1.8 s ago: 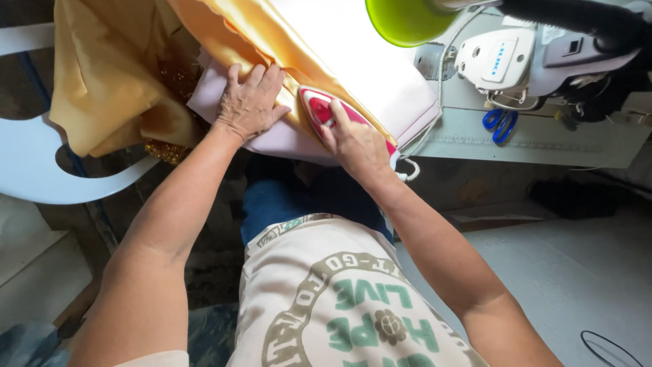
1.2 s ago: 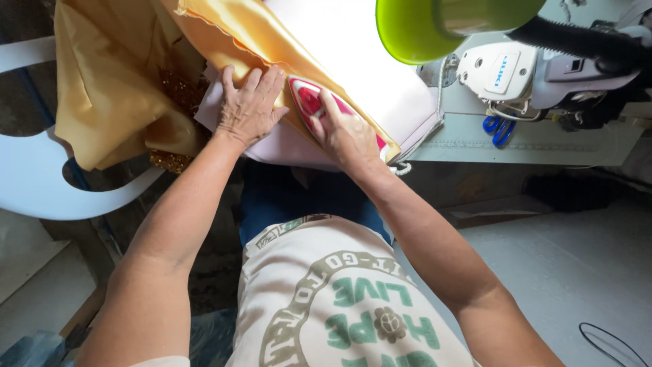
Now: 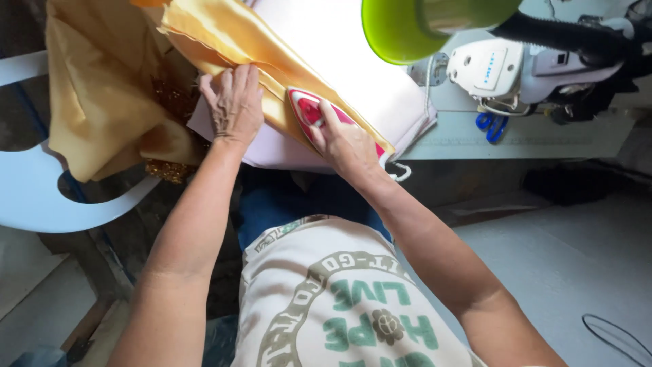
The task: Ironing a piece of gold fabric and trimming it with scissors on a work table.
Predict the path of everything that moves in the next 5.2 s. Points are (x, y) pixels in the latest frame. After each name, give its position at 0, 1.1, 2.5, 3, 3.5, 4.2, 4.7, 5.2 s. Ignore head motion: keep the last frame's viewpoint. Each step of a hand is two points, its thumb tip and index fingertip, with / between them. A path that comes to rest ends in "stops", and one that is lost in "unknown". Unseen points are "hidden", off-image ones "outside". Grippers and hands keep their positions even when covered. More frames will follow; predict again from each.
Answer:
red and white iron: (332, 125) (327, 114) (344, 135) (400, 186) (403, 177) (368, 136) (350, 110) (344, 105)
gold satin fabric sleeve: (267, 69) (265, 67) (279, 80) (291, 86) (324, 88) (303, 74) (298, 64) (294, 65)
left hand: (261, 86)/(254, 65) (257, 78)/(255, 64) (282, 91)/(254, 68) (349, 120)/(347, 102) (361, 145)/(366, 133) (318, 116)/(311, 83) (303, 99)/(295, 60) (278, 36)/(269, 24)
right hand: (312, 130)/(321, 104) (302, 118)/(315, 91) (318, 136)/(327, 108) (383, 187)/(392, 164) (388, 178)/(393, 154) (349, 134)/(357, 110) (328, 108)/(336, 81) (324, 108)/(337, 79)

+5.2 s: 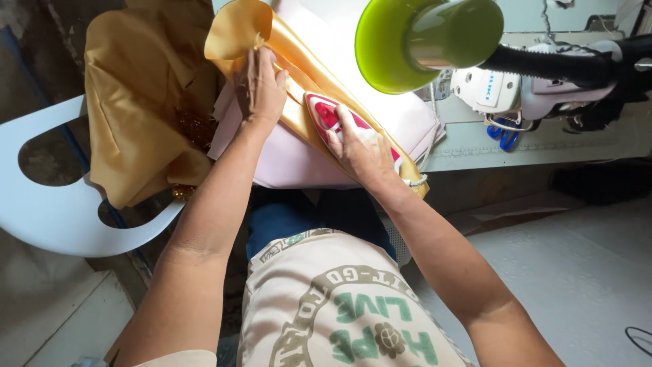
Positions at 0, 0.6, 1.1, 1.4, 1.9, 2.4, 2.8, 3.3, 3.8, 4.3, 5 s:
red and white iron: (348, 131) (333, 111) (330, 109) (315, 93) (326, 104) (325, 100) (328, 120) (333, 105) (331, 103) (364, 147) (346, 137)
left hand: (284, 70)/(275, 61) (264, 60)/(260, 63) (266, 57)/(259, 63) (264, 52)/(265, 47) (268, 52)/(262, 49) (270, 53)/(262, 46) (268, 50)/(259, 44) (269, 51)/(262, 45) (269, 53)/(258, 52) (270, 53)/(263, 46) (380, 194)/(380, 192)
right hand: (329, 134)/(340, 107) (310, 114)/(323, 88) (311, 115)/(321, 88) (291, 97)/(302, 77) (300, 104)/(313, 80) (302, 103)/(313, 77) (305, 124)/(309, 97) (309, 105)/(322, 77) (313, 89)/(332, 68) (343, 152)/(355, 128) (325, 131)/(336, 108)

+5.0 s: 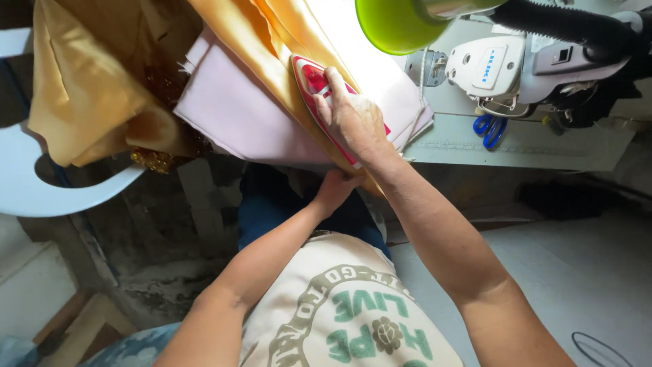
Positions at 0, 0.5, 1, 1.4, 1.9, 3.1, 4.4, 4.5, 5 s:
red and white iron: (335, 107) (346, 119) (346, 116) (338, 104) (311, 68) (265, 56) (322, 86) (314, 79) (308, 79)
gold satin fabric sleeve: (295, 66) (302, 79) (304, 79) (301, 78) (293, 72) (285, 83) (294, 74) (290, 78) (281, 73)
left hand: (362, 180)/(362, 178) (357, 184)/(351, 187) (282, 62)/(276, 48) (272, 43)/(272, 56) (265, 45)/(246, 25) (194, 182)/(150, 175) (279, 88)/(271, 46) (278, 88)/(271, 44) (258, 93)/(236, 62)
right hand: (314, 97)/(328, 73) (327, 115)/(336, 86) (324, 112)/(337, 82) (317, 105)/(331, 73) (285, 63)/(296, 31) (249, 55)/(251, 34) (299, 75)/(313, 49) (291, 67)/(306, 40) (283, 70)/(296, 35)

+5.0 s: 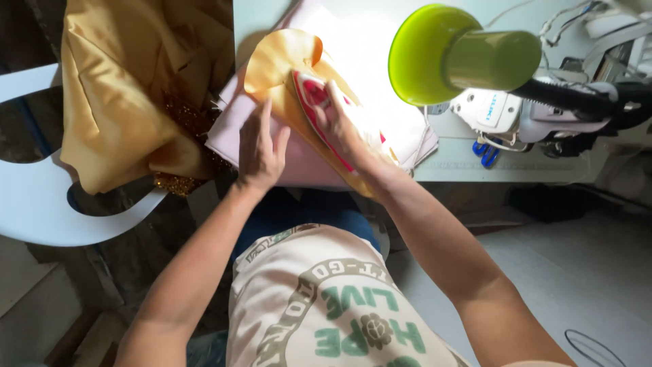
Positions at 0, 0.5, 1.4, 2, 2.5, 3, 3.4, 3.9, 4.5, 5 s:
red and white iron: (334, 115) (347, 126) (315, 123) (330, 129) (337, 117) (341, 137) (320, 129) (320, 141) (323, 142) (358, 148)
gold satin fabric sleeve: (311, 110) (322, 115) (313, 138) (321, 135) (327, 128) (321, 139) (321, 139) (321, 139) (321, 139) (332, 133)
left hand: (291, 129)/(272, 103) (361, 184)/(355, 196) (276, 201)/(279, 199) (304, 131)/(291, 96) (307, 136)/(290, 97) (238, 208)/(212, 192) (225, 215)/(201, 209) (212, 227)/(191, 225) (291, 162)/(266, 132) (316, 145)/(300, 108)
right hand: (312, 108)/(325, 77) (331, 121)/(339, 98) (291, 125)/(297, 96) (306, 118)/(319, 93) (317, 108)/(334, 86) (324, 139)/(333, 113) (299, 133)/(305, 103) (301, 141)/(298, 116) (302, 143)/(303, 118) (338, 148)/(347, 123)

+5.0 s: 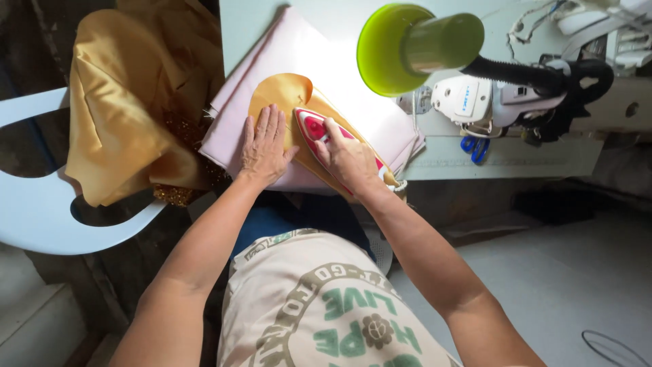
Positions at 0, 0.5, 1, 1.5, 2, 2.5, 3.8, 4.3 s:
red and white iron: (337, 145) (340, 151) (335, 141) (303, 125) (297, 128) (304, 119) (356, 180) (338, 169)
gold satin fabric sleeve: (314, 135) (314, 135) (313, 133) (303, 135) (303, 135) (303, 135) (306, 129) (287, 110)
left hand: (300, 148)/(282, 114) (290, 118)/(283, 122) (285, 119)/(277, 119) (240, 193)/(230, 189) (216, 204)/(207, 202) (248, 158)/(233, 147) (263, 119)/(258, 126) (240, 92)/(239, 100)
right hand: (317, 146)/(325, 122) (323, 152)/(328, 126) (317, 143)/(324, 119) (281, 132)/(285, 103) (274, 129)/(280, 105) (281, 113)/(293, 98) (341, 168)/(349, 147) (317, 172)/(329, 151)

